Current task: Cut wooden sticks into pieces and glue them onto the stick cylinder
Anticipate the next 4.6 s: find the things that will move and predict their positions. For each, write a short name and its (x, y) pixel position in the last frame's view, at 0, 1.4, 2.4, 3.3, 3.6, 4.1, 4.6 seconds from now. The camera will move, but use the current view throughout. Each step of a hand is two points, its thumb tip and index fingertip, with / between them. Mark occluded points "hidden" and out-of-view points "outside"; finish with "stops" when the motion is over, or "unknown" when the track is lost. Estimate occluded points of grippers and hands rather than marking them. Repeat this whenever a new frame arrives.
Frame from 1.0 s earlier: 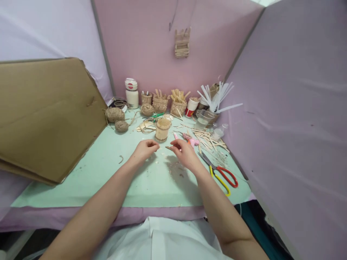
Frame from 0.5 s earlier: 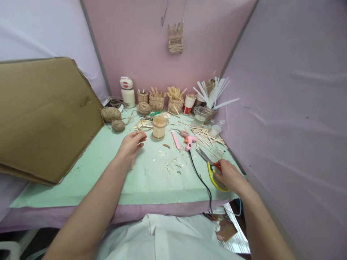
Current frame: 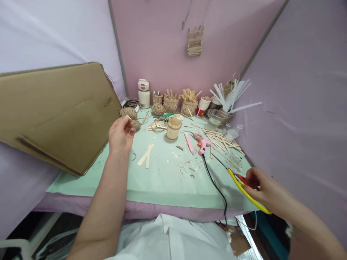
red and yellow scissors: (240, 182) (129, 152) stops
pink hot glue gun: (203, 144) (207, 140) (193, 145) stops
small cut wooden stick piece: (128, 118) hidden (167, 137) stops
left hand: (129, 117)/(127, 119) (167, 133)/(164, 135) (168, 136)/(166, 136) stops
right hand: (242, 185)/(250, 184) (202, 142)/(204, 147) (189, 144)/(186, 147) (190, 146)/(186, 151) stops

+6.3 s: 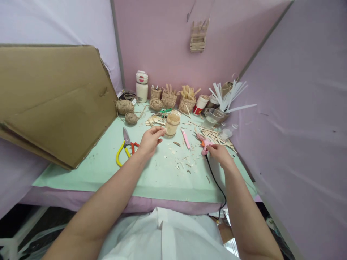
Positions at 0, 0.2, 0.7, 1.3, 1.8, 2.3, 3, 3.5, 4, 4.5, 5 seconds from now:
small cut wooden stick piece: (165, 130) (165, 129) (162, 128) (164, 132) (166, 134) (166, 134) (166, 134) (167, 134) (169, 134) stops
left hand: (168, 130)/(165, 131) (167, 130)/(165, 131) (165, 128)/(163, 130) (166, 131)/(164, 132) (167, 133)/(166, 135) (166, 134)/(166, 135) (167, 134)/(167, 135) (167, 132)/(168, 133) (170, 136)/(169, 137) stops
right hand: (207, 145)/(209, 147) (195, 145)/(194, 146) (173, 142)/(170, 144) (172, 134)/(172, 136) (169, 134)/(169, 134) (169, 134)/(168, 135) (169, 134)/(168, 136) (171, 133)/(170, 134) (172, 133)/(170, 134) (172, 132)/(171, 133) (171, 134)/(171, 136)

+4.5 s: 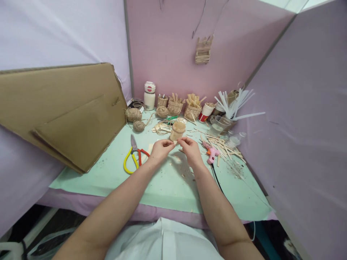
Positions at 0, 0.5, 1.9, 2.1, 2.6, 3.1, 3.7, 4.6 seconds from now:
small cut wooden stick piece: (175, 142) (176, 144) (178, 146) (178, 147) (177, 145) (178, 145) (178, 145) (171, 135)
left hand: (176, 145)/(175, 146) (177, 145)/(176, 147) (176, 146)/(178, 146) (177, 147)/(179, 148) (175, 145)/(176, 146) (178, 145)/(177, 146) (177, 146)/(177, 147) (170, 136)/(170, 136)
right hand: (178, 140)/(178, 140) (177, 141)/(177, 143) (182, 147)/(181, 149) (182, 147)/(180, 150) (183, 146)/(181, 146) (181, 146)/(180, 148) (182, 146)/(180, 149) (211, 150)/(215, 159)

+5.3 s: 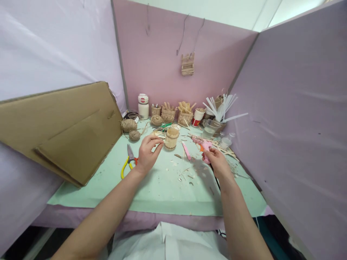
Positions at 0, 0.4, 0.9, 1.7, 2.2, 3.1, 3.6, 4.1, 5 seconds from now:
pink hot glue gun: (205, 147) (203, 154) (205, 162) (202, 163) (202, 164) (205, 158) (207, 154) (206, 157) (206, 157)
small cut wooden stick piece: (164, 142) (164, 153) (170, 161) (171, 163) (171, 163) (164, 151) (165, 139) (163, 141) (167, 140)
left hand: (162, 144)/(164, 143) (159, 158)/(164, 157) (164, 166)/(170, 164) (165, 168)/(171, 167) (166, 168)/(171, 167) (161, 155)/(164, 153) (167, 140)/(165, 140) (166, 142)/(164, 142) (168, 141)/(167, 142)
right hand: (203, 149)/(204, 150) (199, 161)/(196, 162) (202, 168)/(201, 173) (200, 172)/(201, 175) (200, 172)/(200, 174) (203, 164)/(202, 169) (203, 154)/(205, 160) (172, 151)/(180, 136) (166, 146)/(173, 139)

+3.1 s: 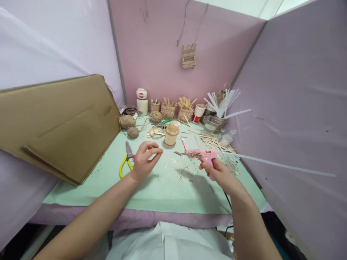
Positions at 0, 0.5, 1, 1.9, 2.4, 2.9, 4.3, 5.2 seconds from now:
small cut wooden stick piece: (163, 149) (164, 136) (162, 139) (166, 138) (166, 139) (166, 139) hidden hidden
left hand: (160, 153)/(163, 151) (166, 138)/(164, 137) (165, 139)/(163, 139) (168, 138)/(166, 140) (167, 139)/(166, 139) (167, 138)/(166, 140) (167, 138)/(162, 137) unknown
right hand: (203, 163)/(202, 167) (204, 152)/(205, 158) (171, 148)/(179, 133) (166, 144)/(173, 137) stops

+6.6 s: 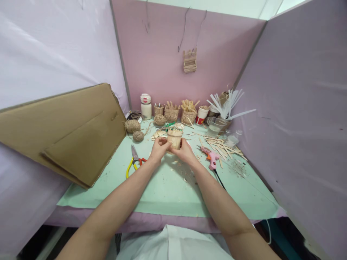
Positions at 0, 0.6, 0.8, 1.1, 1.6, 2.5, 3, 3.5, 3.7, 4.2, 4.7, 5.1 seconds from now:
left hand: (172, 142)/(166, 139) (172, 142)/(166, 139) (172, 142)/(166, 140) (169, 141)/(166, 139) (171, 142)/(166, 140) (171, 142)/(166, 140) (171, 142)/(166, 140) (154, 134)/(153, 133) (151, 132)/(151, 133) (143, 132)/(142, 137) (159, 139)/(160, 137) (170, 157)/(169, 157)
right hand: (169, 148)/(176, 142) (169, 148)/(176, 141) (169, 148)/(176, 141) (170, 148)/(176, 141) (169, 148)/(176, 141) (170, 148)/(176, 141) (169, 149)/(175, 141) (170, 149)/(177, 141) (168, 150)/(176, 142) (178, 154)/(184, 141) (185, 158)/(182, 158) (184, 159)/(180, 160)

